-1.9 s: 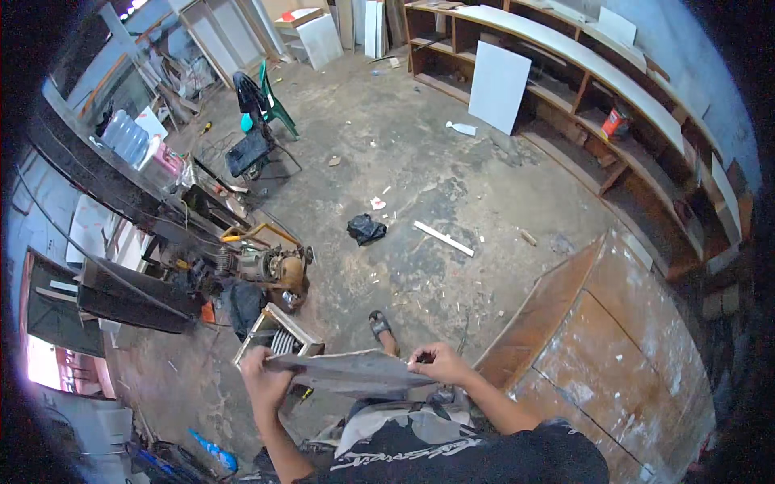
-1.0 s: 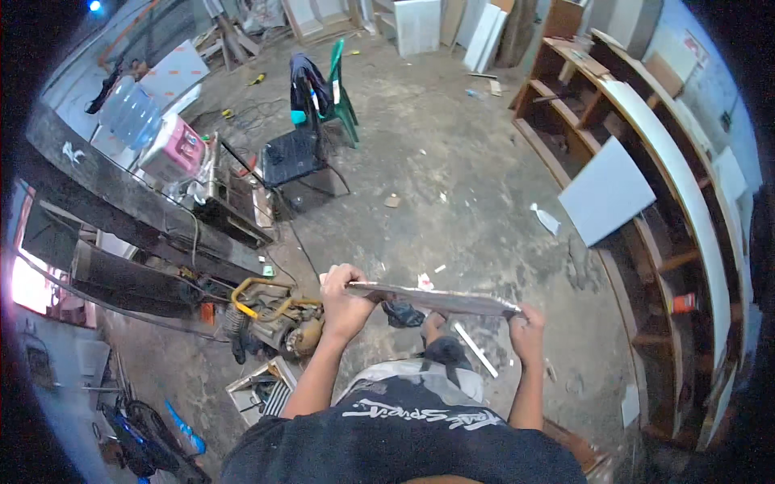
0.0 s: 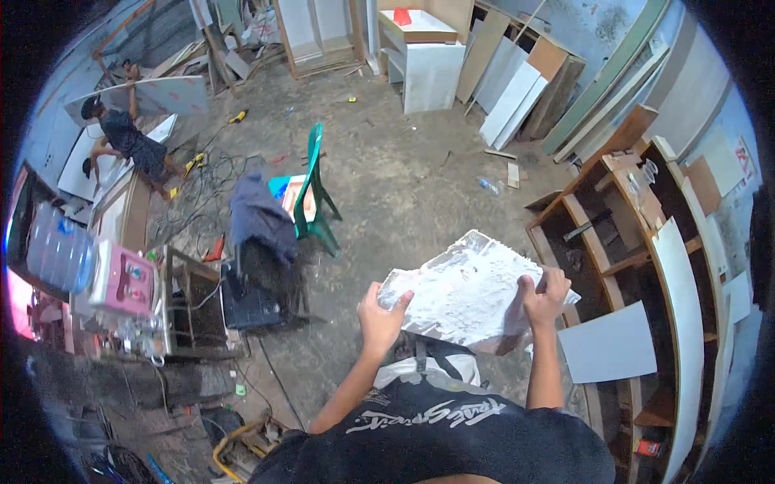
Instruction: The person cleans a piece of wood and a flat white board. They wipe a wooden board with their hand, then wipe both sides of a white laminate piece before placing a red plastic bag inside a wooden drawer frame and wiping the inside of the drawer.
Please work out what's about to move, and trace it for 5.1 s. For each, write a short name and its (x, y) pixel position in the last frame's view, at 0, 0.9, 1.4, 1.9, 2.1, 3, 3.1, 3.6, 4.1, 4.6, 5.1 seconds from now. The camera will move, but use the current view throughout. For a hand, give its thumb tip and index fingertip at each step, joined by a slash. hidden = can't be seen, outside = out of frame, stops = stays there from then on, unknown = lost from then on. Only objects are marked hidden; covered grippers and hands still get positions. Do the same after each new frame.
wooden board smeared with white putty: (470, 292) (400, 127) (394, 110) (385, 116) (390, 101) (358, 49) (359, 46) (368, 25) (358, 12) (381, 11) (383, 8)
red plastic bag: (402, 17) (402, 17) (402, 17) (402, 17) (402, 17) (402, 17) (402, 17) (402, 17) (416, 45) (408, 43) outside
left hand: (413, 294)/(391, 293) (362, 118)/(350, 124) (363, 105)/(353, 105) (348, 131)/(350, 142) (351, 118)/(352, 126) (354, 94)/(352, 99) (349, 92)/(348, 98) (334, 37)/(335, 43) (339, 13)/(336, 16) (358, 1)/(359, 2) outside/(372, 5)
right hand: (522, 276)/(540, 274) (426, 107)/(435, 112) (409, 92)/(420, 97) (393, 96)/(402, 98) (397, 79)/(404, 81) (389, 30)/(385, 37) (387, 31)/(382, 36) (395, 22)/(390, 24) (408, 26)/(421, 24) (405, 20)/(402, 19) outside

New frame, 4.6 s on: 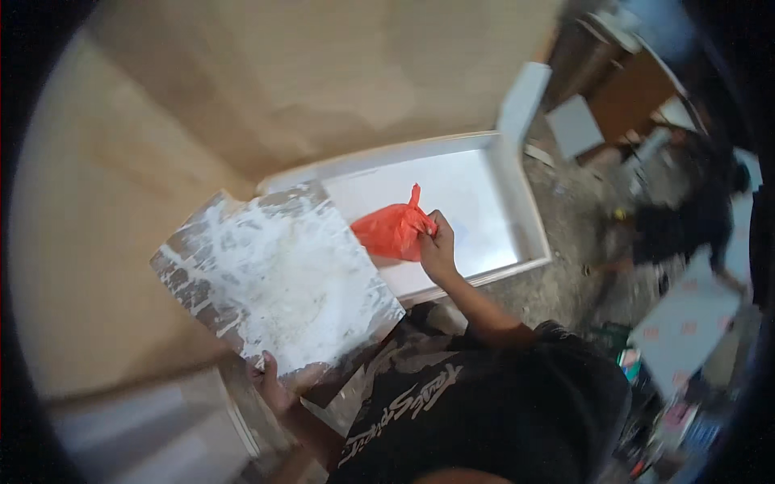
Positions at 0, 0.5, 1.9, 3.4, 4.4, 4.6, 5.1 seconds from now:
wooden board smeared with white putty: (281, 284) (297, 281) (334, 284) (279, 351) (323, 273) (345, 246) (553, 378)
red plastic bag: (394, 230) (592, 401) (571, 426) (372, 398) (328, 386) (329, 379) (374, 381)
left hand: (264, 355)/(254, 349) (259, 327)/(275, 312) (337, 319)/(349, 322) (336, 448)/(325, 425) (315, 433)/(320, 423) (329, 435)/(333, 425) (419, 452)/(423, 442)
right hand: (423, 225)/(429, 231) (620, 405)/(622, 407) (630, 403)/(636, 394) (340, 468)/(360, 464) (383, 276)/(399, 272) (421, 287)/(427, 280) (527, 426)/(530, 424)

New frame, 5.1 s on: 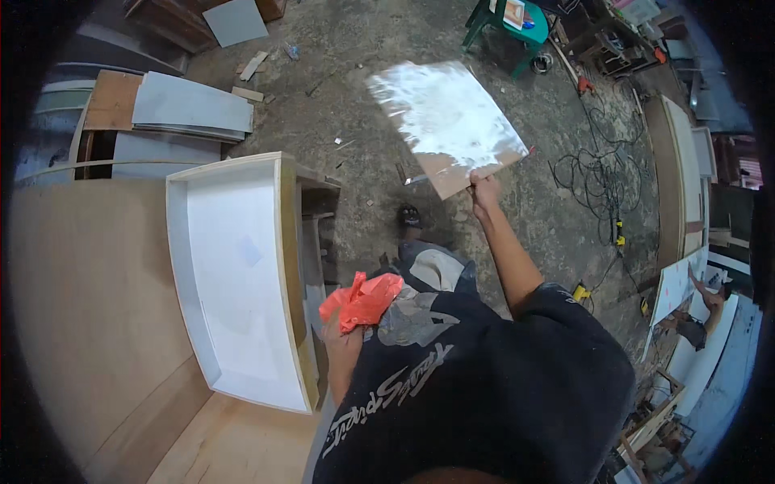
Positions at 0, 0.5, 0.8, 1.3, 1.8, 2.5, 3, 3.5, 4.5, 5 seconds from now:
wooden board smeared with white putty: (448, 123) (458, 144) stops
red plastic bag: (362, 300) (381, 270) (367, 274) (347, 317) (346, 321) (383, 235) (419, 193) (446, 171) (475, 187) (459, 165)
small square white laminate scraper: (248, 250) (248, 250) (248, 250) (254, 240) (346, 211) (465, 181) (477, 143) hidden hidden hidden
left hand: (361, 314)/(358, 305) (380, 290)/(377, 279) (382, 296)/(367, 285) (367, 338)/(350, 325) (361, 328)/(354, 314) (368, 253)/(366, 239) (401, 207)/(406, 193) (445, 192)/(452, 170) (483, 181)/(469, 169) (464, 134)/(458, 119)
right hand: (471, 172)/(472, 168) (450, 228)/(461, 234) (433, 226)/(432, 223) (263, 246)/(244, 226) (274, 214)/(264, 193) (466, 180)/(469, 179) (460, 195)/(466, 192) (440, 197)/(447, 186) (471, 206)/(476, 201) (458, 182)/(465, 190)

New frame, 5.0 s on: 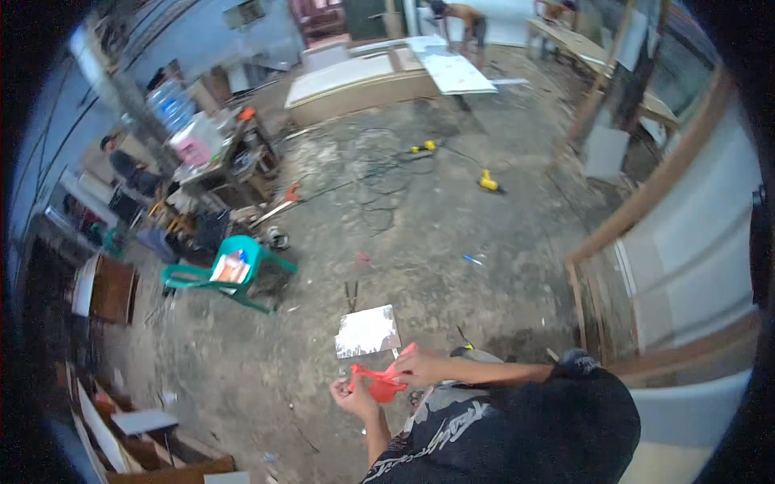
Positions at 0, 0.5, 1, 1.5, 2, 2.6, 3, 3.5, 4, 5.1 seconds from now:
red plastic bag: (384, 380) (396, 378) (395, 381) (419, 362) (411, 349) (413, 366) (414, 378) (425, 374) (430, 372) (384, 377)
left hand: (358, 373)/(346, 378) (383, 372)/(384, 368) (383, 387)/(381, 383) (390, 386)/(388, 384) (394, 373)/(392, 370) (393, 388)/(391, 387) (398, 392)/(397, 392) (418, 397)/(416, 397) (424, 400)/(427, 398) (395, 387)/(395, 388)
right hand: (398, 383)/(404, 375) (402, 388)/(399, 373) (405, 371)/(412, 368) (425, 325)/(427, 332) (431, 320)/(432, 317) (412, 382)/(412, 374) (419, 380)/(417, 376) (426, 391)/(421, 386) (432, 387)/(426, 379) (407, 327)/(402, 320)

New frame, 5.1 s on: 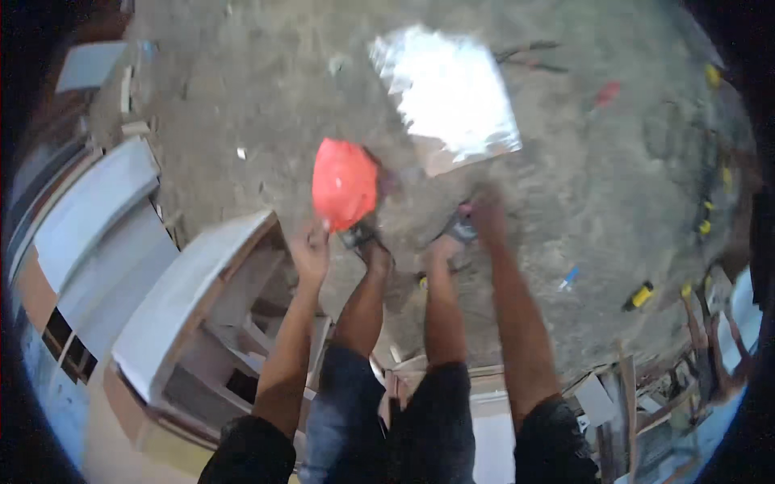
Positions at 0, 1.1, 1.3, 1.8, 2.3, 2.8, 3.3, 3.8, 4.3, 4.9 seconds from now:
red plastic bag: (344, 184) (352, 186) (350, 181) (339, 181) (340, 174) (347, 170) (350, 169) (356, 168) (353, 170) (345, 177)
small square white laminate scraper: hidden (440, 114) (427, 127) (391, 166) hidden hidden hidden hidden hidden hidden
left hand: (328, 226)/(326, 223) (317, 172)/(313, 168) (308, 163)/(308, 161) (315, 163)/(309, 144) (333, 220)/(315, 210) (342, 220)/(333, 200) (371, 236)/(371, 216) (376, 243)/(375, 219) (298, 216)/(314, 195) (279, 246)/(317, 208)
right hand: (470, 196)/(484, 182) (436, 117)/(440, 98) (438, 114)/(438, 98) (395, 147)/(392, 146) (352, 209)/(349, 202) (344, 191)/(345, 185) (334, 182)/(339, 169) (336, 165)/(337, 167) (365, 171)/(367, 166) (358, 164)/(358, 159)

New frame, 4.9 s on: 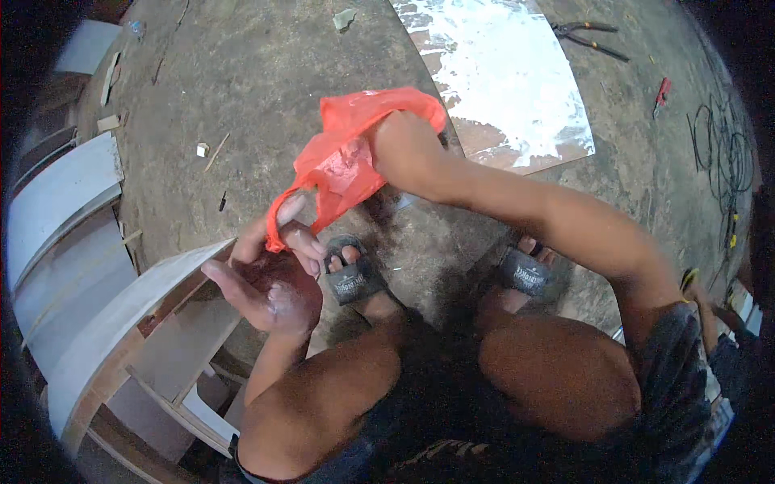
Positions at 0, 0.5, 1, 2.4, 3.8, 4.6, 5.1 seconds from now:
red plastic bag: (354, 151) (333, 155) (373, 136) (367, 131) (372, 142) (349, 147) (366, 147)
small square white laminate scraper: hidden hidden hidden (402, 143) (573, 81) hidden hidden
left hand: (195, 275)/(289, 199) (233, 243)/(249, 206) (398, 205)/(390, 144) (349, 173)/(325, 141) (341, 194)/(333, 178) (304, 196)/(293, 161) (332, 192)/(310, 146)
right hand: (375, 147)/(375, 141) (346, 162)/(353, 156) (357, 156)/(363, 149) (420, 153)/(415, 138) (585, 101)/(590, 88) (351, 166)/(345, 158) (361, 163)/(357, 151)

